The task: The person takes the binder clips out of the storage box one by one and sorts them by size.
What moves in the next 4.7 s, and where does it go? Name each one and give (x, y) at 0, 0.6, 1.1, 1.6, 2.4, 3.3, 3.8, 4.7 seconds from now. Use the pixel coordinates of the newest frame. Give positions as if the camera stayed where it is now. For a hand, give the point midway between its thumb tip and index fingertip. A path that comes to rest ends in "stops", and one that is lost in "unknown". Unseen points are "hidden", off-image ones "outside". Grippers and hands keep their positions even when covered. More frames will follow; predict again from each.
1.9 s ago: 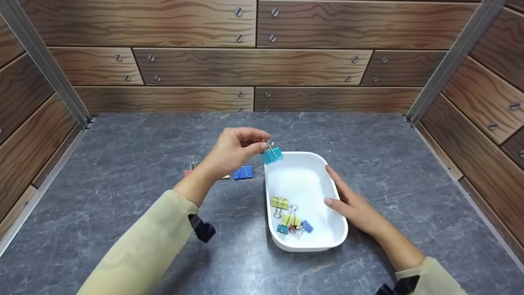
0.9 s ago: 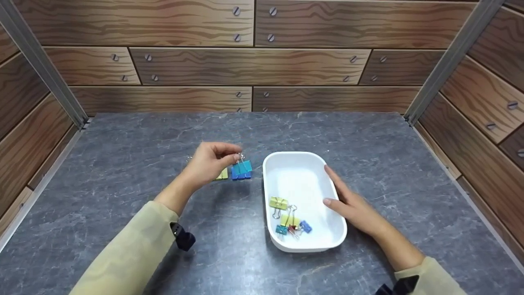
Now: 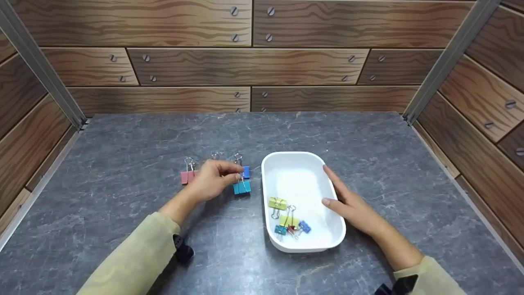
left hand: (250, 178) (250, 182) (250, 182) (250, 182) (264, 167) (292, 199) (291, 205) (292, 210)

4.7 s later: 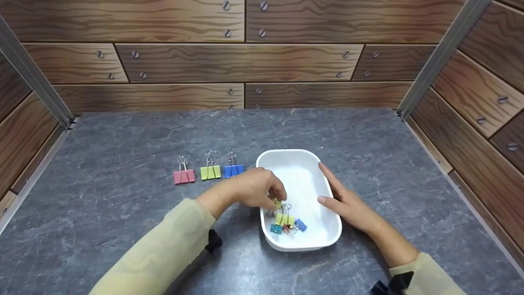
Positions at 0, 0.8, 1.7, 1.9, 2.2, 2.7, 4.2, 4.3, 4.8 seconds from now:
medium yellow binder clip: (278, 205) (276, 204) (276, 196) (274, 191) (267, 184) (243, 177) (210, 196) stops
left hand: (287, 208) (289, 203) (291, 188) (287, 182) (278, 173) (253, 167) (224, 185) stops

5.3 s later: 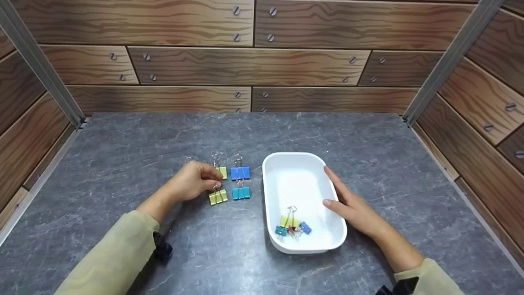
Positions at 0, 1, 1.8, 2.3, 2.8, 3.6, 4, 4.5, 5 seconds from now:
medium yellow binder clip: (290, 221) (290, 221) (290, 221) (290, 221) (290, 221) (290, 221) (290, 222) (290, 222) (294, 211)
left hand: (230, 187) (226, 176) (266, 175) (289, 183) (302, 194) (302, 209) (302, 212) (302, 212) (306, 201)

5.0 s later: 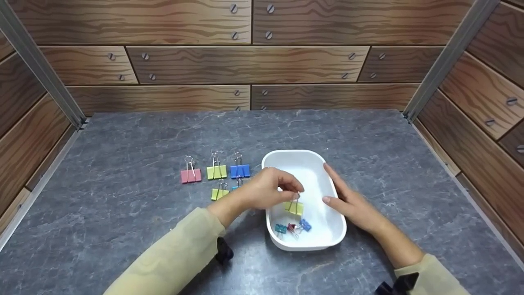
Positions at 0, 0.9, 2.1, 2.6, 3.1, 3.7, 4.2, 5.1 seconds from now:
medium yellow binder clip: (294, 208) (258, 177) (202, 185) (196, 192) (192, 195) stops
left hand: (305, 198) (270, 167) (214, 175) (208, 182) (206, 184) (204, 184) (214, 178) (306, 202)

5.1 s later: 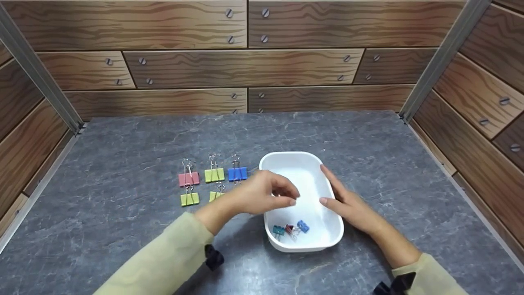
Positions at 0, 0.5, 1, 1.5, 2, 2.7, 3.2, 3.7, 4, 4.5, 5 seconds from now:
small blue binder clip: (303, 226) (303, 226) (303, 226) (304, 228) (305, 228) (305, 227) (308, 217) (297, 195) (272, 183) (249, 196) (243, 210)
left hand: (303, 204) (313, 214) (310, 225) (308, 229) (308, 231) (309, 227) (312, 214) (301, 192) (278, 181) (257, 192) (252, 205)

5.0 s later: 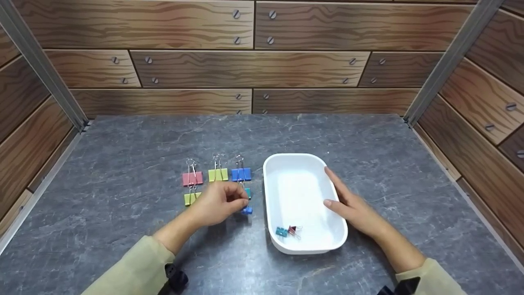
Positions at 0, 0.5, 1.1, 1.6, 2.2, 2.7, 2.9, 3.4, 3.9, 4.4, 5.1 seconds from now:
left hand: (255, 206) (255, 211) (254, 211) (252, 210) (254, 196) (292, 204) (303, 215) (307, 228) (306, 235) stops

